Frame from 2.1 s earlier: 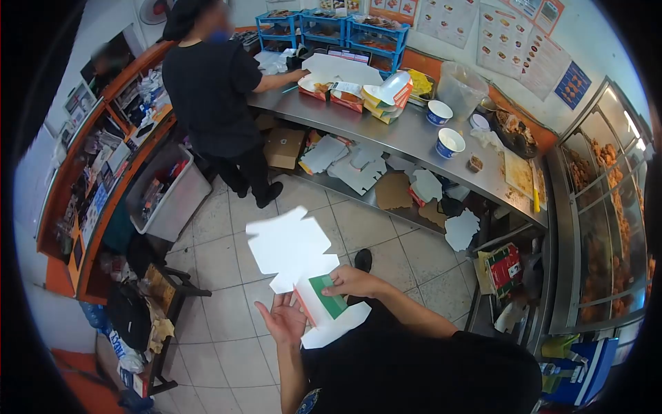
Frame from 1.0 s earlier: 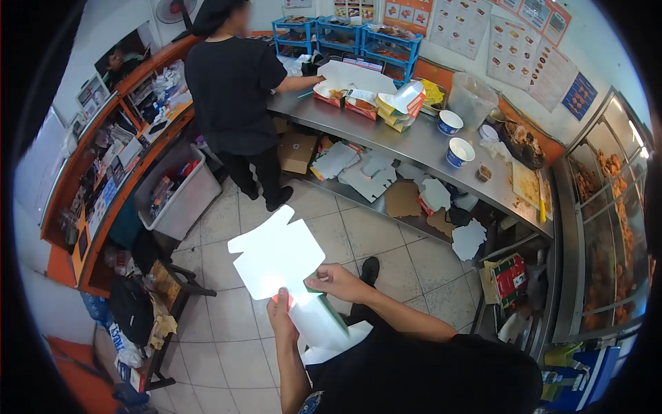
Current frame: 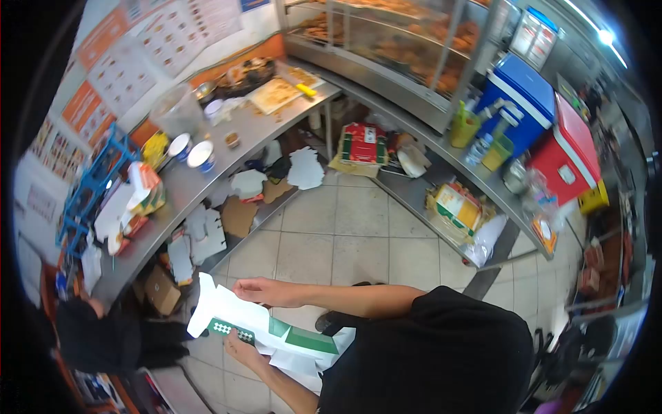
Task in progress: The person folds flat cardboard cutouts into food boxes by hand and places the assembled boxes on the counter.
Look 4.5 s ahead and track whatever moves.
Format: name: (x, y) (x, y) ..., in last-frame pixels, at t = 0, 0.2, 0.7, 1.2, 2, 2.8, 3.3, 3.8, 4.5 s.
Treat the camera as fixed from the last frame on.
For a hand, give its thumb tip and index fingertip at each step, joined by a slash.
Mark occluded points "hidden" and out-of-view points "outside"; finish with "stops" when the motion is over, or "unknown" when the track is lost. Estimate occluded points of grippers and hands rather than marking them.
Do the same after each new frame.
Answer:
white, orange and green cardboard food box: (267, 329) (322, 306) (475, 255) (508, 265) (376, 319) (258, 384) (249, 327) (243, 317) (247, 359)
left hand: (231, 331)/(236, 325) (272, 304)/(281, 299) (449, 238)/(449, 260) (496, 240)/(487, 222) (310, 351)/(299, 341) outside/(205, 405) (269, 356)/(262, 344) (266, 344)/(232, 357) (251, 349)/(253, 340)
right hand: (237, 294)/(234, 304) (304, 276)/(298, 276) (488, 217)/(479, 238) (505, 219)/(496, 237) (415, 260)/(399, 270) (302, 346)/(296, 349) (266, 306)/(262, 313) (257, 276)/(258, 282) (288, 350)/(264, 340)

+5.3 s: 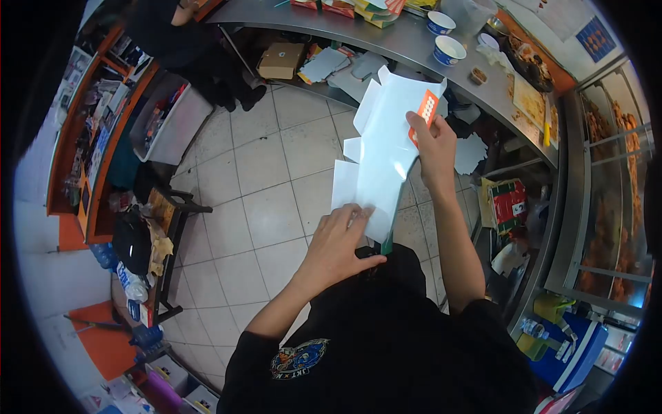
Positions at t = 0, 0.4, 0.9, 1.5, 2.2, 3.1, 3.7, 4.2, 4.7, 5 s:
white, orange and green cardboard food box: (385, 160) (387, 174) (388, 216) (405, 215) (393, 187) (383, 189) (417, 178) (380, 233) (370, 211) (359, 201)
left hand: (381, 262)/(373, 212) (372, 231)/(374, 218) (349, 198)/(363, 199) (369, 207)/(373, 202) (396, 212)/(396, 194) (398, 213)/(389, 189) (378, 220)/(403, 195) (371, 255)/(369, 256) (388, 267)/(389, 254) (377, 262)/(380, 256)
right hand: (412, 117)/(413, 119) (428, 120)/(414, 129) (379, 244)/(385, 210) (395, 243)/(403, 197) (431, 206)/(429, 193) (408, 216)/(410, 201) (423, 157)/(426, 153) (402, 227)/(406, 228) (398, 239)/(396, 240) (389, 260)/(390, 262)

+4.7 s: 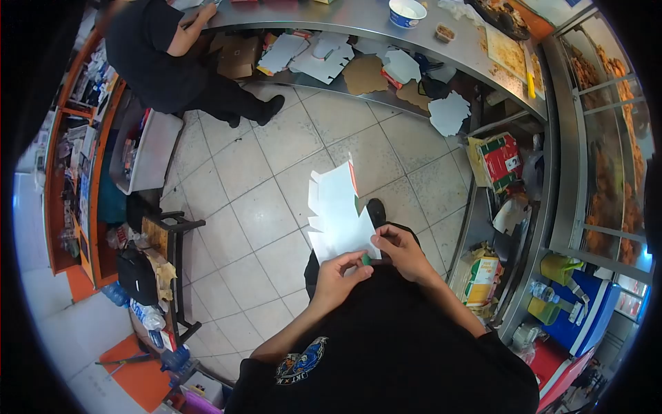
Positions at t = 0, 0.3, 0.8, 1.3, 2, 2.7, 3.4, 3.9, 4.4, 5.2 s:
white, orange and green cardboard food box: (339, 214) (324, 207) (313, 210) (305, 211) (311, 142) (322, 57) (341, 63) (320, 70) (326, 71) (372, 69)
left hand: (369, 270)/(368, 255) (356, 267)/(359, 260) (347, 274)/(348, 261) (328, 279)/(331, 267) (332, 209)/(333, 203) (347, 69)/(345, 65) (353, 68)/(354, 62) (360, 87)/(356, 74) (366, 87)/(364, 74) (379, 105)/(392, 96)
right hand: (374, 240)/(373, 240) (366, 267)/(368, 267) (352, 265)/(350, 267) (333, 272)/(337, 274) (330, 203)/(338, 206) (352, 109)/(355, 82) (373, 90)/(382, 76) (386, 66)/(385, 64) (391, 69)/(386, 66) (410, 89)/(414, 95)

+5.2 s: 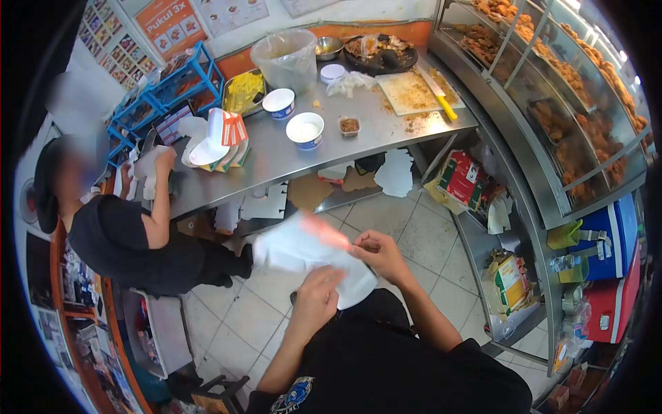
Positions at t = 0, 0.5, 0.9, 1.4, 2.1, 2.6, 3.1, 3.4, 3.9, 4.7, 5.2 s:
white, orange and green cardboard food box: (310, 257) (300, 305) (314, 309) (312, 319) (308, 317) (308, 316) (308, 316) (308, 316) (305, 320) (296, 296) (269, 332)
left hand: (334, 289)/(340, 276) (334, 302)/(328, 298) (326, 314)/(327, 309) (325, 318)/(329, 314) (327, 325)/(329, 317) (320, 317)/(323, 313) (320, 315)/(322, 311) (321, 316)/(323, 311) (321, 318)/(322, 314) (279, 326)/(280, 316) (257, 317)/(263, 307)
right hand: (350, 255)/(356, 254) (328, 296)/(325, 276) (327, 290)/(331, 284) (331, 309)/(336, 310) (330, 314)/(333, 313) (327, 310)/(327, 307) (325, 311)/(327, 308) (324, 310)/(326, 309) (322, 316)/(328, 313) (311, 275)/(313, 275) (269, 328)/(254, 308)

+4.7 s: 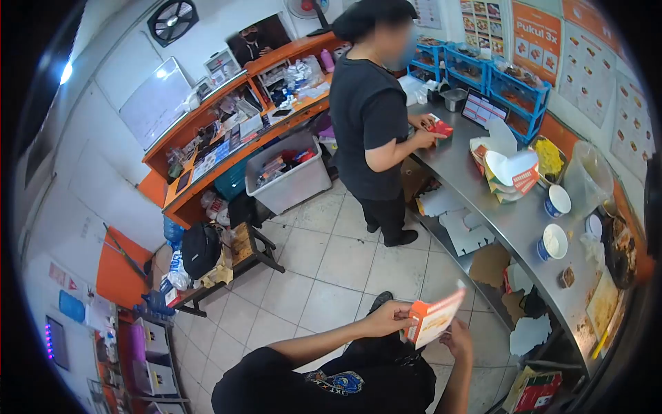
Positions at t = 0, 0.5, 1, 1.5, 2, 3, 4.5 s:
white, orange and green cardboard food box: (434, 319) (412, 319) (435, 328) (439, 331) (446, 343) (449, 342) (457, 336)
left hand: (415, 322)/(422, 317) (423, 304)/(432, 304) (429, 295)/(432, 293) (446, 316)/(452, 310) (460, 337)/(463, 325) (463, 334)/(462, 321) (467, 327)/(473, 319)
right hand: (451, 320)/(449, 321) (418, 318)/(435, 299) (436, 327)/(445, 313) (448, 333)/(463, 325) (476, 342)/(478, 334) (472, 337)/(478, 330) (475, 333)/(482, 328)

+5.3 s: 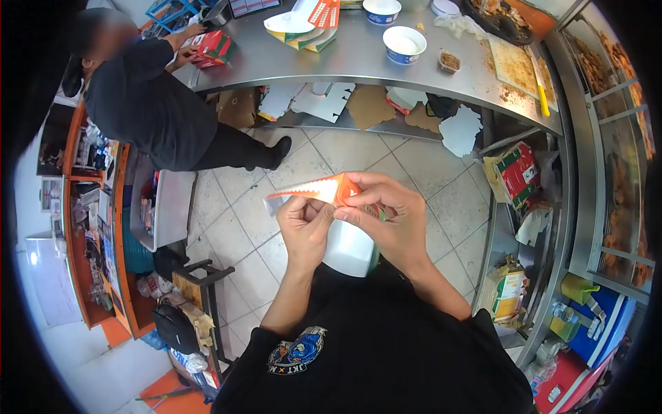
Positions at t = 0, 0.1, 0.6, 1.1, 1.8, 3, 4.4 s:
white, orange and green cardboard food box: (341, 226) (347, 225) (391, 232) (347, 203) (333, 211) (308, 218) (294, 9)
left hand: (338, 206)/(330, 189) (338, 204)/(331, 189) (334, 246)/(343, 236) (365, 256)/(355, 252) (357, 260)/(360, 255) (335, 250)/(342, 244) (264, 34)/(253, 22)
right hand: (341, 215)/(349, 203) (342, 213)/(350, 202) (369, 193)/(369, 192) (363, 234)/(373, 228) (363, 246)/(367, 247) (338, 247)/(344, 241) outside

